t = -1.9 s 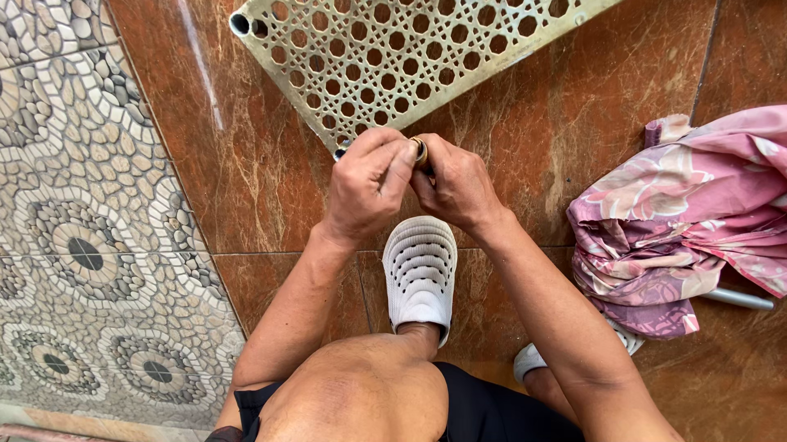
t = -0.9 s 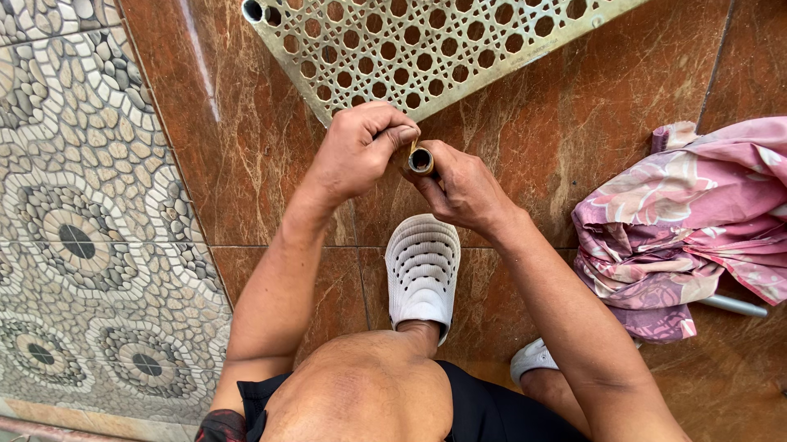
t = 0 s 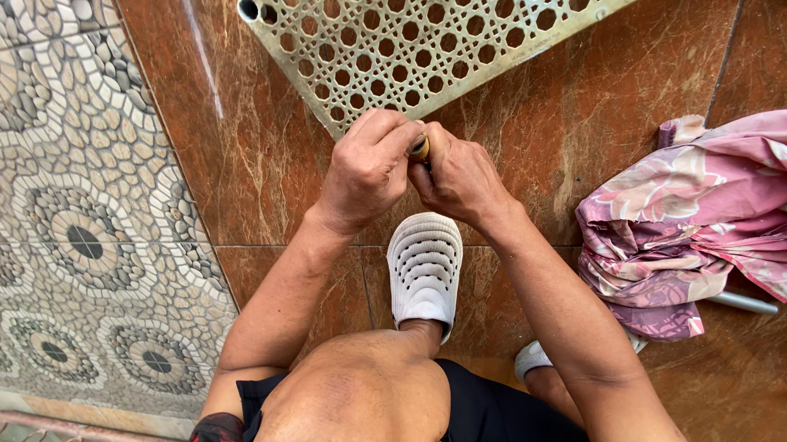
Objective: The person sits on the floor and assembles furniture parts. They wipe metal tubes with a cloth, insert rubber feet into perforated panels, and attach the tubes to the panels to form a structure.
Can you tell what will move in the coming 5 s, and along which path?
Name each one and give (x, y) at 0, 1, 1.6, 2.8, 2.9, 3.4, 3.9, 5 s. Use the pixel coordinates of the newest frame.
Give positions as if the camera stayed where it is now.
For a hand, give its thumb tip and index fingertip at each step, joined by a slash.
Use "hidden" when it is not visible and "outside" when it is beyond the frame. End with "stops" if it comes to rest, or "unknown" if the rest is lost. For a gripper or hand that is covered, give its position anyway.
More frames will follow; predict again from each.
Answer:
beige perforated panel: (424, 31) (424, 31) (410, 15) (380, 16) (385, 13) outside outside outside
short dark tube leg: (419, 147) (354, 187) (325, 171) (322, 187) (323, 186) (329, 188) (318, 188) (285, 171)
left hand: (405, 139)/(418, 127) (360, 178)/(358, 169) (339, 168)/(330, 160) (320, 184)/(307, 172) (321, 183)/(306, 172) (322, 183)/(311, 173) (319, 179)/(278, 169) (321, 174)/(258, 146)
right hand: (415, 160)/(425, 143) (422, 166)/(391, 140) (345, 153)/(301, 134) (327, 181)/(269, 165) (328, 182)/(270, 166) (327, 186)/(277, 167) (327, 184)/(279, 168) (338, 159)/(284, 137)

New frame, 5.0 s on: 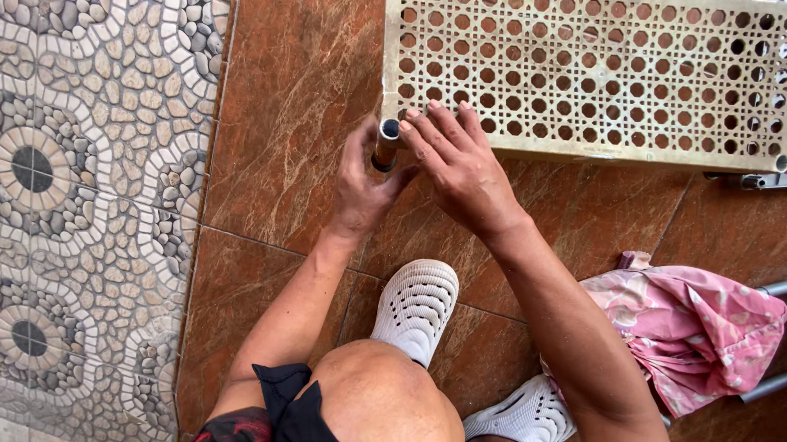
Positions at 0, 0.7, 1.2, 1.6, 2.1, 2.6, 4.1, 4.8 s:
beige perforated panel: (590, 74) (594, 72) (568, 122) (518, 97) (540, 98) (570, 99) (570, 99) hidden
gray perforated panel: (765, 179) (765, 179) (765, 179) (765, 179) outside outside (534, 114) (524, 114)
left hand: (412, 166)/(373, 125) (400, 167)/(396, 148) (404, 161)/(398, 152) (334, 137)/(323, 105) (344, 121)/(336, 82) (358, 81)/(331, 36) (339, 60)/(346, 45) outside
right hand: (434, 159)/(406, 125) (436, 170)/(414, 139) (599, 190)/(610, 167) (757, 188)/outside outside outside (761, 105)/(740, 105) (750, 99)/(721, 101)

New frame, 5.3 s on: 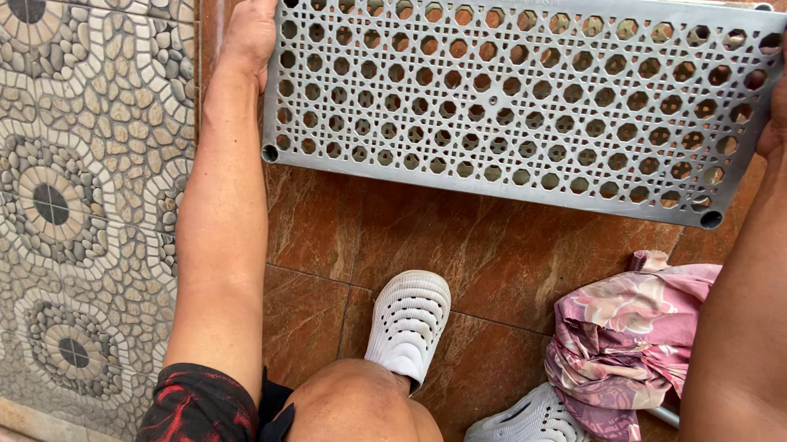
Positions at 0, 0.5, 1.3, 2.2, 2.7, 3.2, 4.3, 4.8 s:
beige perforated panel: hidden hidden hidden (523, 91) (518, 108) (509, 107) (490, 119) (509, 124)
gray perforated panel: (494, 101) (481, 103) (471, 100) (567, 110) (602, 115) (591, 110) (567, 122) (605, 128)
left hand: outside (203, 42)/(248, 56) outside (692, 161)/(693, 103) (705, 133)/(670, 106) (718, 91)/(673, 97) (670, 109)/(628, 108) (706, 89)/(657, 103)
right hand: (783, 36)/(744, 45) outside/(736, 78) (781, 61)/(744, 73) (666, 140)/(700, 94) (665, 130)/(677, 106) (664, 122)/(670, 96) (639, 121)/(649, 95) (655, 117)/(664, 96)

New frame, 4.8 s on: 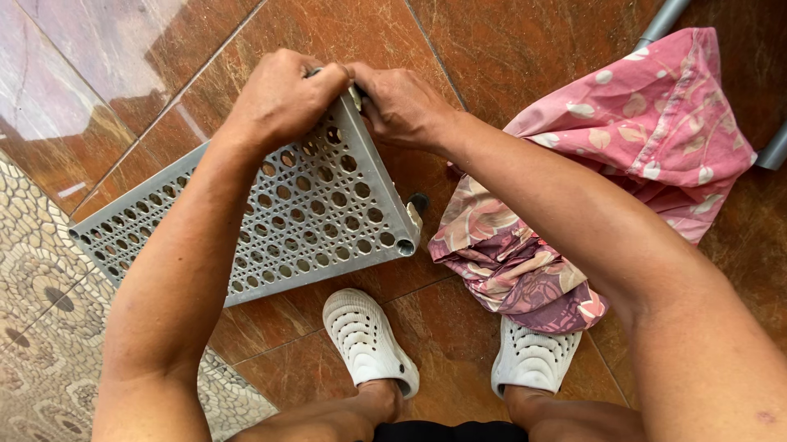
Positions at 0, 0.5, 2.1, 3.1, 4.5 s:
beige perforated panel: (277, 196) (293, 194) (363, 244) (376, 179) (369, 187)
gray perforated panel: (258, 206) (260, 209) (280, 277) (289, 207) (264, 192)
left hand: (337, 71)/(330, 105) (311, 57)/(306, 93) (305, 138)/(326, 144) outside (403, 256)/(450, 236)
right hand: (365, 96)/(347, 79) (354, 90)/(355, 75) (353, 149)/(340, 113) (452, 279)/(437, 268) (441, 277)/(418, 261)

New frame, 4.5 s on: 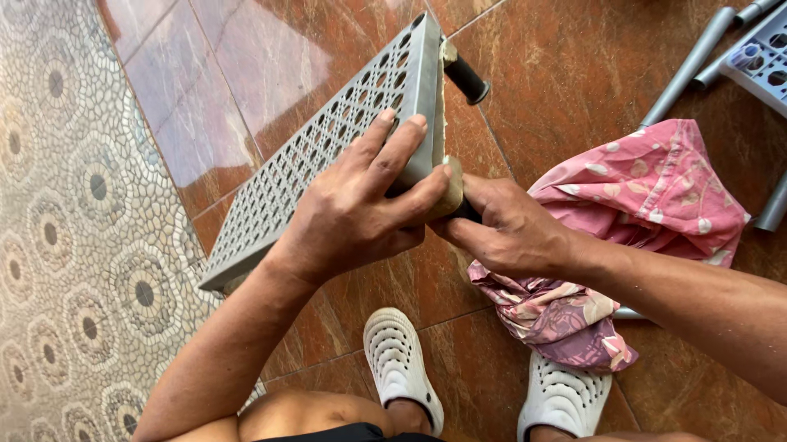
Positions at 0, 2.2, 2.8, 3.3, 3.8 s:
beige perforated panel: (400, 166) (382, 191) (311, 166) hidden hidden
gray perforated panel: (326, 153) (346, 141) (309, 157) (330, 136) (349, 163)
left hand: (416, 208)/(448, 170) (219, 247)/(164, 241) (190, 266)/(198, 243) (163, 130)/(195, 145) (181, 142)/(198, 159)
right hand: (442, 224)/(426, 208) (597, 110)/(589, 103) (527, 158)/(535, 124) outside outside

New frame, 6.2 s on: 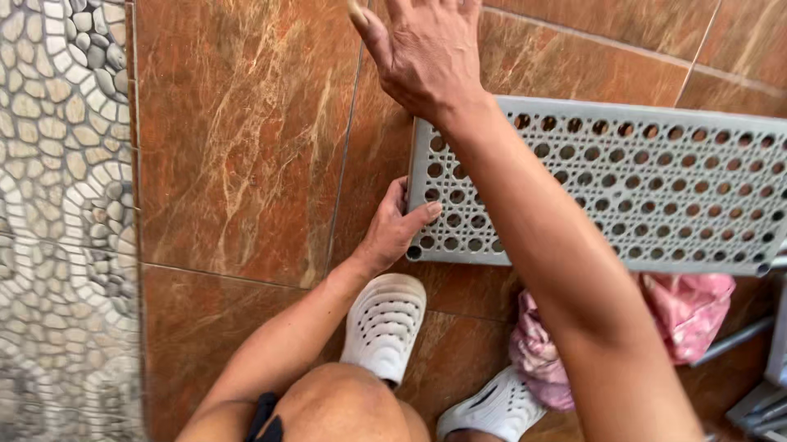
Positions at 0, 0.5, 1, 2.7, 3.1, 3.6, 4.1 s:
gray perforated panel: (611, 190) (626, 198) (637, 225) (527, 162) (496, 167) (502, 156) (503, 143)
left hand: (435, 205)/(426, 179) (431, 171)/(432, 164) (448, 160)/(437, 165) (402, 93)/(351, 28) (549, 206)/(542, 134) (550, 199)/(541, 127) (546, 199)/(538, 126)

